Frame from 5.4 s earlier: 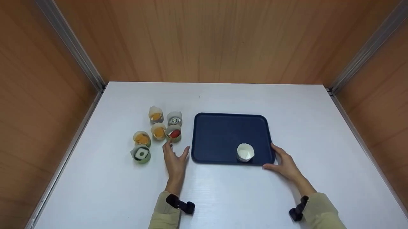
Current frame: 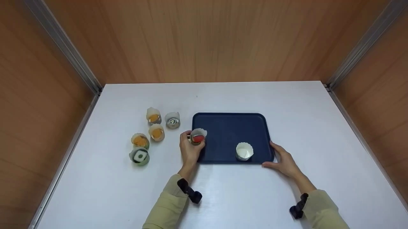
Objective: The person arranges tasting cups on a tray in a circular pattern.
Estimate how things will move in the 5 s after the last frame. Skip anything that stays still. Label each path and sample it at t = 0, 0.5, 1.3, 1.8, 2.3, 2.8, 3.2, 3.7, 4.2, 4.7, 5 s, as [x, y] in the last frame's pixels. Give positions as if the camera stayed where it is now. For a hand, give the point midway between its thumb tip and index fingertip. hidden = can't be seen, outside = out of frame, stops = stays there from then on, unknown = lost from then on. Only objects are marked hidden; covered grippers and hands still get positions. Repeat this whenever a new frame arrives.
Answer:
paper cup with red food: [198, 136] [210, 136] [227, 134] [235, 132] [240, 133] [245, 133] [247, 134] stops
left hand: [195, 136] [208, 135] [225, 133] [232, 131] [237, 132] [242, 132] stops

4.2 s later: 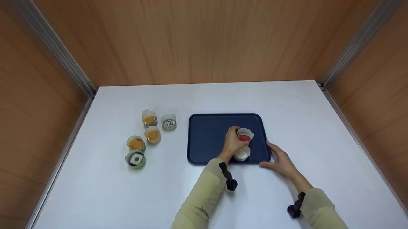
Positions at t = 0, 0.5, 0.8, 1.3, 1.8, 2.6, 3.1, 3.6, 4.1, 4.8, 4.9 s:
left hand: [241, 134] [242, 135] [239, 134] [233, 132] [223, 134] [208, 139] [190, 142] [171, 147] [152, 152] [136, 158] [134, 158]

